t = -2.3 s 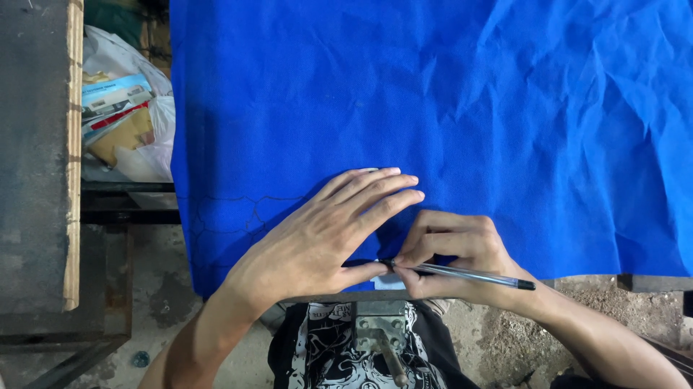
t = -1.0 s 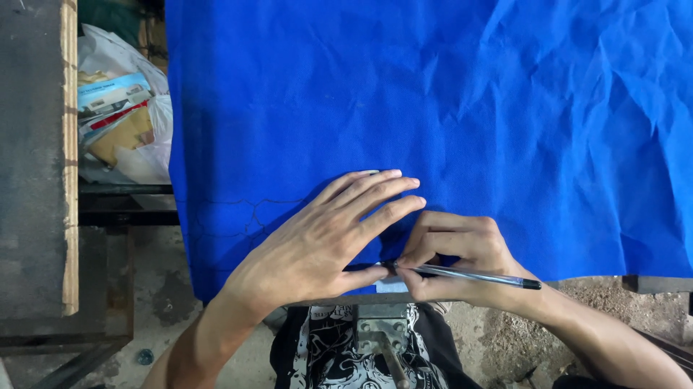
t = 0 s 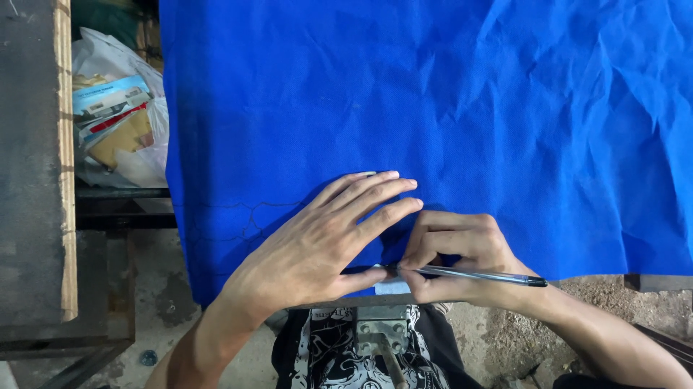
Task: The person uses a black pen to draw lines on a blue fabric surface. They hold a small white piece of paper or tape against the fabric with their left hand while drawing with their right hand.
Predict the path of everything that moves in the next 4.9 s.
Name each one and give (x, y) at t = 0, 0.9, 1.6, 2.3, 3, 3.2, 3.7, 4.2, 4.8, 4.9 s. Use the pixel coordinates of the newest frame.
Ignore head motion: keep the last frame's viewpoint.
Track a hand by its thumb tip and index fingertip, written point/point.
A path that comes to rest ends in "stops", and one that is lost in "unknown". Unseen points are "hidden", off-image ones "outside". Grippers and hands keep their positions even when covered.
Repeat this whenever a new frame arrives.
clear ballpoint pen with black ends: (466, 273) (469, 275) (478, 274) (477, 273) (478, 274) (478, 274) (484, 269) (486, 272) (501, 260) (500, 259)
right hand: (397, 270)/(414, 273) (398, 271)/(416, 277) (405, 268)/(427, 274) (405, 269)/(423, 277) (408, 271)/(425, 277) (405, 265)/(426, 276) (411, 264)/(426, 271) (412, 266)/(433, 272) (422, 255)/(443, 264) (424, 251)/(444, 262)

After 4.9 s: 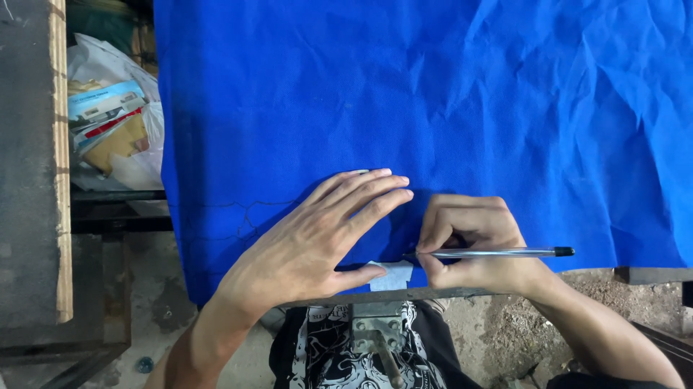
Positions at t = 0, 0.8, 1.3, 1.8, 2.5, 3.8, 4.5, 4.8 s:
clear ballpoint pen with black ends: (489, 253) (462, 262) (461, 261) (476, 264) (434, 250) (430, 260) stops
small white paper template: (390, 276) (384, 278) (383, 277) (383, 277) (376, 279) stops
left hand: (390, 273)/(411, 194) (393, 285)/(410, 193) (394, 287)/(410, 194) (392, 288)/(407, 194) (390, 286)/(406, 198) (396, 285)/(400, 181) stops
right hand: (416, 247)/(435, 257) (397, 275)/(407, 260) (395, 276)/(409, 260) (417, 259)/(390, 219) (377, 261)/(380, 264) (369, 269)/(376, 270) (372, 266)/(384, 269) (372, 264)/(386, 267)

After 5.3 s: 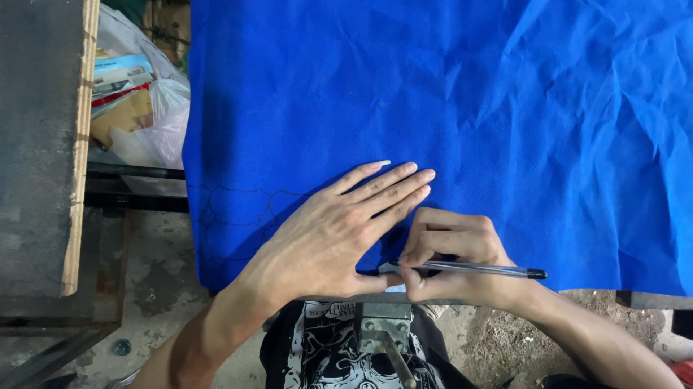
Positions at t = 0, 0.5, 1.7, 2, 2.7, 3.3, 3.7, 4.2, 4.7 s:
clear ballpoint pen with black ends: (467, 268) (463, 270) (459, 271) (460, 272) (469, 268) (473, 263) (471, 264) (513, 277) (490, 285)
right hand: (400, 261)/(415, 270) (397, 264)/(411, 273) (395, 265)/(409, 274) (396, 267)/(411, 276) (400, 261)/(413, 268) (404, 261)/(423, 266) (403, 258)/(418, 267) (443, 261)/(428, 247) (421, 288)/(427, 270)

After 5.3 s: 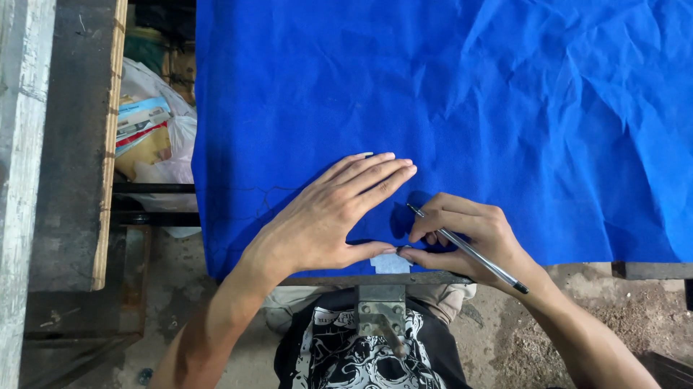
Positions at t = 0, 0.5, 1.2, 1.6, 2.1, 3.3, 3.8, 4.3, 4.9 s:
clear ballpoint pen with black ends: (467, 247) (466, 248) (453, 265) (449, 275) (444, 266) (446, 265) (451, 269) (445, 274) (445, 276)
right hand: (402, 257)/(411, 242) (402, 256)/(404, 239) (396, 272)/(400, 273) (388, 275)/(401, 278) (385, 264)/(396, 266) (390, 264)/(402, 271) (391, 268)/(403, 273) (383, 268)/(396, 272) (382, 267)/(397, 274)

